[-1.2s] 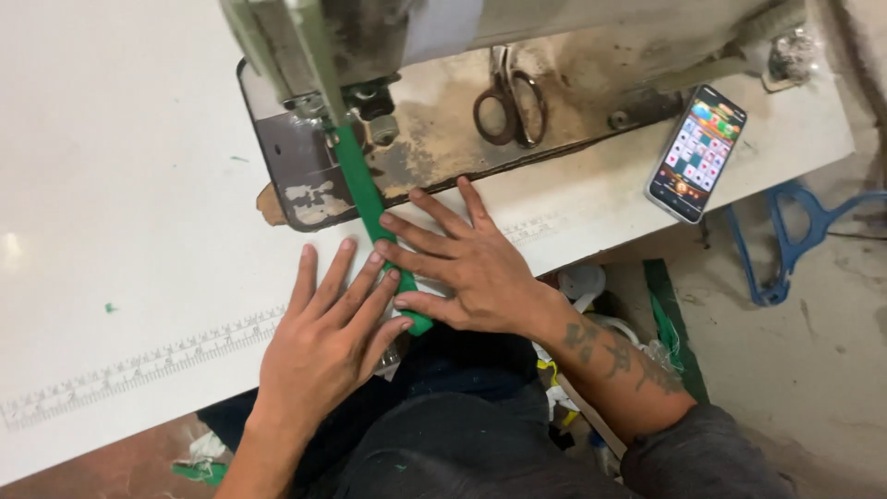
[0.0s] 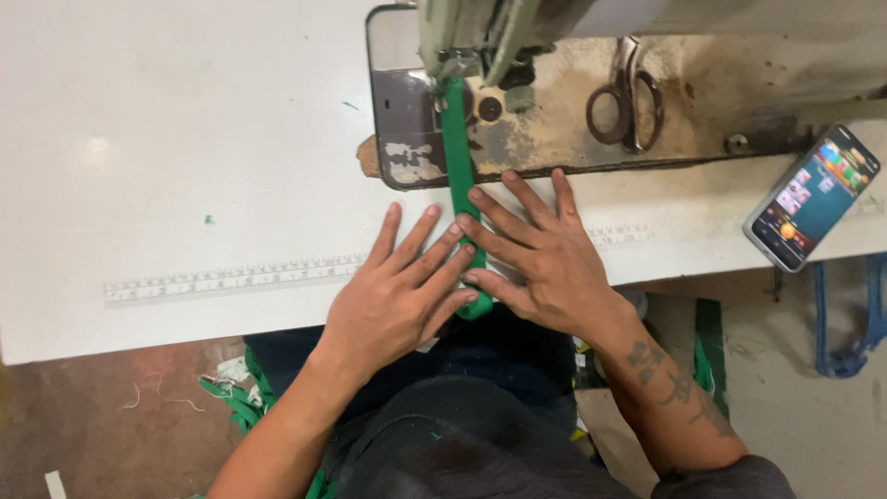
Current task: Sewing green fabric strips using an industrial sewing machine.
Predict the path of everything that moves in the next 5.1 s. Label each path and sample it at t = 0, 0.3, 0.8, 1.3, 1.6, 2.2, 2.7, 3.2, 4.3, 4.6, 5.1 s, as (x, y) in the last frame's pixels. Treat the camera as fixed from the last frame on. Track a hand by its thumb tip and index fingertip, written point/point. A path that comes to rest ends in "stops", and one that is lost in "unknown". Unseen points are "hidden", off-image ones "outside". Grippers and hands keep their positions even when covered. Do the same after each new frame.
green fabric strip: (464, 201) (466, 198) (465, 200) (467, 199) (464, 194) (465, 198) (467, 200) (467, 198) (475, 222) stops
right hand: (468, 274)/(458, 219) (464, 274)/(464, 217) (465, 276)/(464, 217) (466, 278)/(464, 215) (470, 272)/(460, 214) (455, 272)/(459, 214) (468, 273)/(465, 215) (472, 269)/(462, 212) (768, 235)/outside (762, 238)/(856, 234) (760, 237)/(825, 227)

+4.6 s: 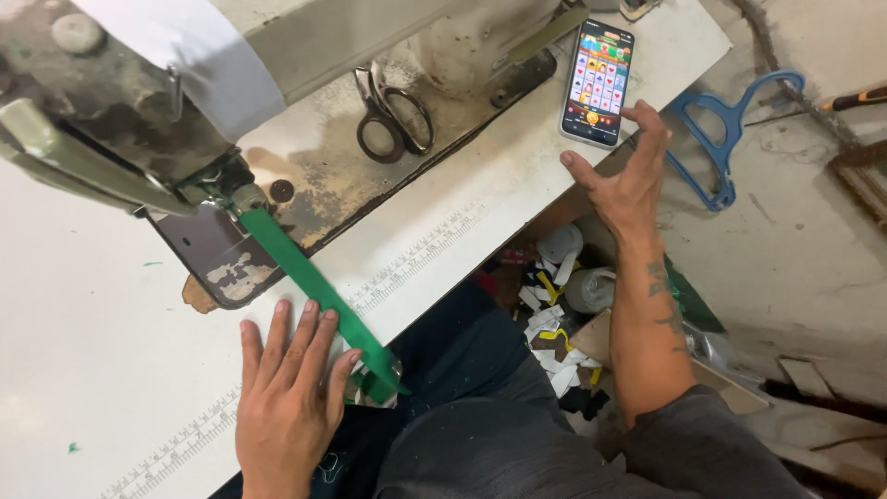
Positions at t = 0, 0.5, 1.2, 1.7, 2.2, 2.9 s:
green fabric strip: (323, 294) (318, 289) (316, 287) (312, 281) (298, 277) (310, 286)
right hand: (568, 156)/(625, 116) (568, 156)/(606, 120) (558, 153)/(642, 97) (350, 339)/(307, 278) (352, 338)/(298, 303) (349, 327)/(295, 294)

